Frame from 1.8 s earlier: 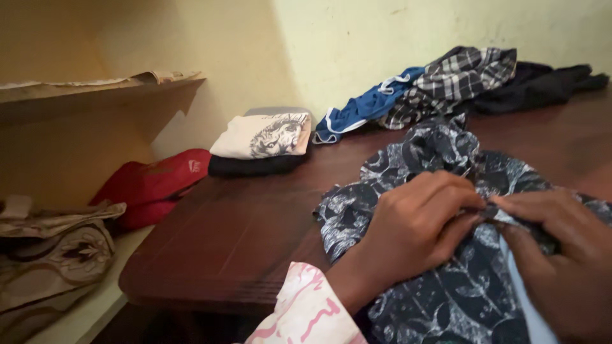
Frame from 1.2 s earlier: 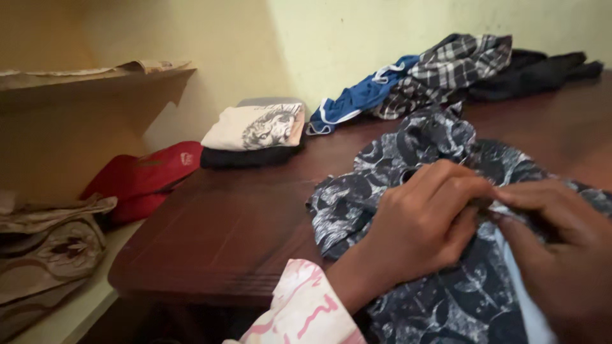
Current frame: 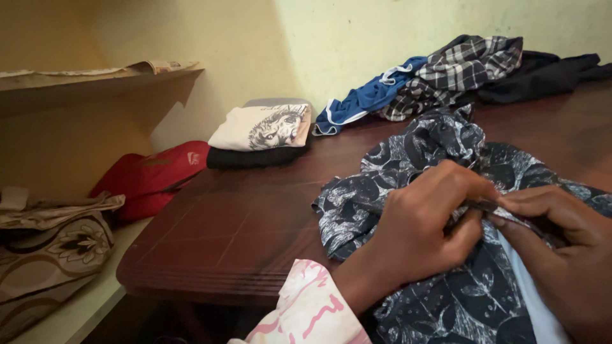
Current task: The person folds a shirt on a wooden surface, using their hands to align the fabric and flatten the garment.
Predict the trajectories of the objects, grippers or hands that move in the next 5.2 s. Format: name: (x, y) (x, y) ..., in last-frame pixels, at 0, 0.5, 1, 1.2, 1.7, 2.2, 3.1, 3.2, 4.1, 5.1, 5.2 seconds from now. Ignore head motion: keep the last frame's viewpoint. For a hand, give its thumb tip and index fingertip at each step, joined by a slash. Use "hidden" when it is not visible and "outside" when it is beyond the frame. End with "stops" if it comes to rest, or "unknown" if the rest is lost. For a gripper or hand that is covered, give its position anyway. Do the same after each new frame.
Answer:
black leaf-print shirt: (461, 241) (458, 240) (456, 241) (456, 241) (458, 240) (469, 245) (466, 244) (466, 245) (471, 243) (473, 234) (472, 234)
left hand: (474, 211)/(484, 195) (477, 211)/(481, 197) (477, 215)/(488, 206) (479, 212)/(489, 206) (482, 216)/(493, 207) (480, 214)/(486, 196) (483, 217)/(492, 205) (485, 217)/(491, 209) (495, 222)/(495, 204) (436, 184)/(439, 157) (441, 191)/(451, 155)
right hand: (498, 221)/(500, 208) (497, 219)/(502, 209) (496, 217)/(501, 209) (496, 213)/(500, 210) (498, 219)/(506, 207) (496, 222)/(506, 206) (497, 221)/(507, 212) (501, 222)/(509, 214) (514, 224)/(525, 211) (500, 252)/(508, 227) (494, 249)/(500, 235)

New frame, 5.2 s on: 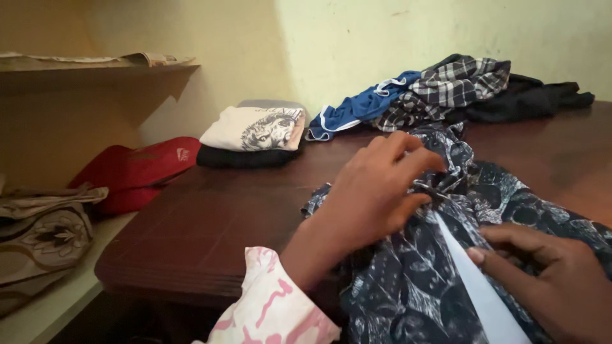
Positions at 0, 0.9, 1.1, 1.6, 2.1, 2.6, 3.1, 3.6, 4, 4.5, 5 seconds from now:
black leaf-print shirt: (457, 245) (457, 239) (457, 241) (456, 234) (449, 238) (450, 235) (449, 239) stops
left hand: (429, 202)/(440, 167) (375, 265)/(404, 250) (380, 250)/(389, 241) (384, 255)/(392, 236) (376, 327)/(374, 295) (382, 324)/(401, 313) (390, 313)/(412, 299) (397, 314)/(411, 298) (422, 321)/(446, 327) (453, 326)/(459, 317) (462, 310)/(457, 293)
right hand: (477, 259)/(484, 247) (473, 268)/(475, 252) (472, 291)/(466, 259) (505, 260)/(500, 243) (516, 258)/(527, 226) (517, 257)/(529, 228) (521, 267)/(532, 248) (523, 302)/(490, 291) (499, 301)/(494, 273) (507, 306)/(514, 277) (513, 307)/(523, 273)

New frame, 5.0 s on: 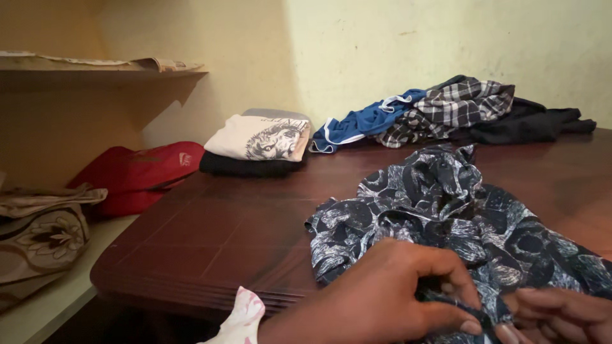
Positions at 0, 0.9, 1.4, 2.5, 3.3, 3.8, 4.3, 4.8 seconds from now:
left hand: (467, 330)/(461, 312) (460, 311)/(465, 265) (463, 308)/(469, 286) (438, 277)/(437, 255) (429, 259)/(425, 246) (431, 266)/(426, 249) (429, 262)/(427, 244) (427, 263)/(421, 247)
right hand: (513, 327)/(523, 292) (490, 309)/(506, 294) (484, 310)/(488, 283) (464, 274)/(464, 258) (444, 267)/(446, 249) (444, 269)/(449, 253) stops

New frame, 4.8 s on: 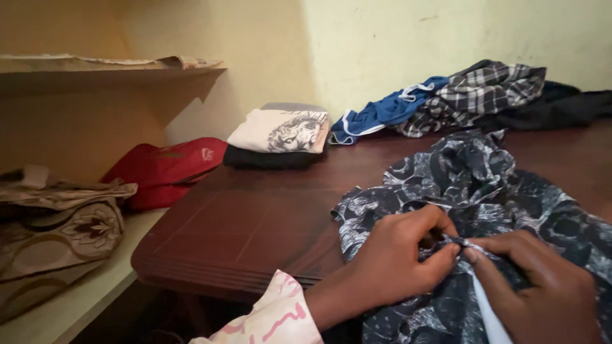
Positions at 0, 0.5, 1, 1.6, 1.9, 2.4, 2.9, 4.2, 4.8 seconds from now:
left hand: (455, 251)/(448, 236) (455, 251)/(445, 239) (456, 253)/(461, 238) (458, 254)/(454, 241) (458, 254)/(456, 239) (464, 262)/(465, 248) (464, 275)/(465, 269) (470, 281)/(457, 273) (464, 266)/(460, 247)
right hand: (474, 258)/(479, 243) (469, 255)/(481, 249) (475, 266)/(484, 248) (471, 255)/(491, 242) (470, 259)/(488, 248) (482, 269)/(504, 266) (485, 289)/(494, 271) (480, 295)/(491, 275) (483, 267)/(495, 256)

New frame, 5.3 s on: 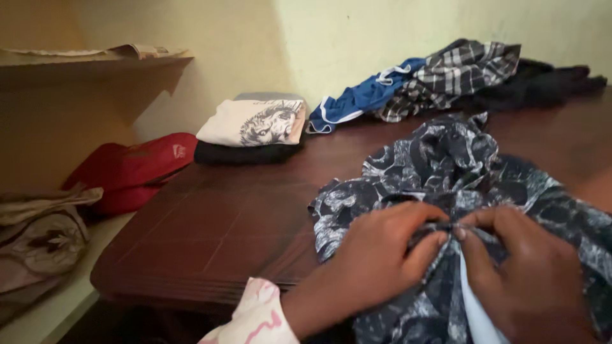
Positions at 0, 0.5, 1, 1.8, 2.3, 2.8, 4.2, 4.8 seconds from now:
black leaf-print shirt: (459, 239) (456, 240) (441, 239) (428, 225) (424, 225) (437, 226) (452, 233) (451, 241)
left hand: (443, 240)/(440, 221) (437, 227)/(436, 220) (370, 196)/(371, 182) (363, 264)/(362, 251) (402, 220)/(400, 211) (350, 244)/(378, 234) (397, 172)/(383, 143) (388, 192)/(410, 182)
right hand: (461, 236)/(470, 225) (452, 228)/(460, 214) (448, 221)/(446, 219) (457, 226)/(461, 204) (457, 224)/(457, 207) (470, 223)/(455, 208) (486, 150)/(506, 137) (471, 185)/(458, 139)

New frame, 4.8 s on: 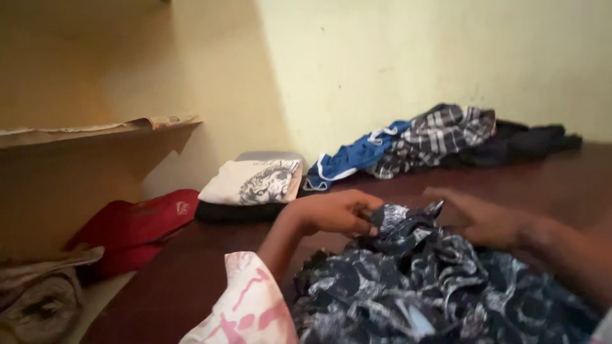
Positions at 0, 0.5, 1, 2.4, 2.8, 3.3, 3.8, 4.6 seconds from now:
black leaf-print shirt: (435, 287) (400, 245) (409, 218) (412, 261) (449, 229) (450, 220) (461, 216) (469, 187)
left hand: (373, 238)/(393, 228) (389, 155)/(408, 148) (362, 152)/(352, 154) (358, 188)/(349, 190) (383, 133)/(374, 123) (417, 113)/(384, 99) (379, 170)/(372, 186) (390, 109)/(378, 107)
right hand: (453, 232)/(440, 190) (424, 205)/(406, 156) (481, 173)/(481, 171) (448, 196)/(464, 186) (498, 147)/(510, 97) (512, 138)/(547, 122) (526, 117)/(538, 92) (550, 89)/(544, 102)

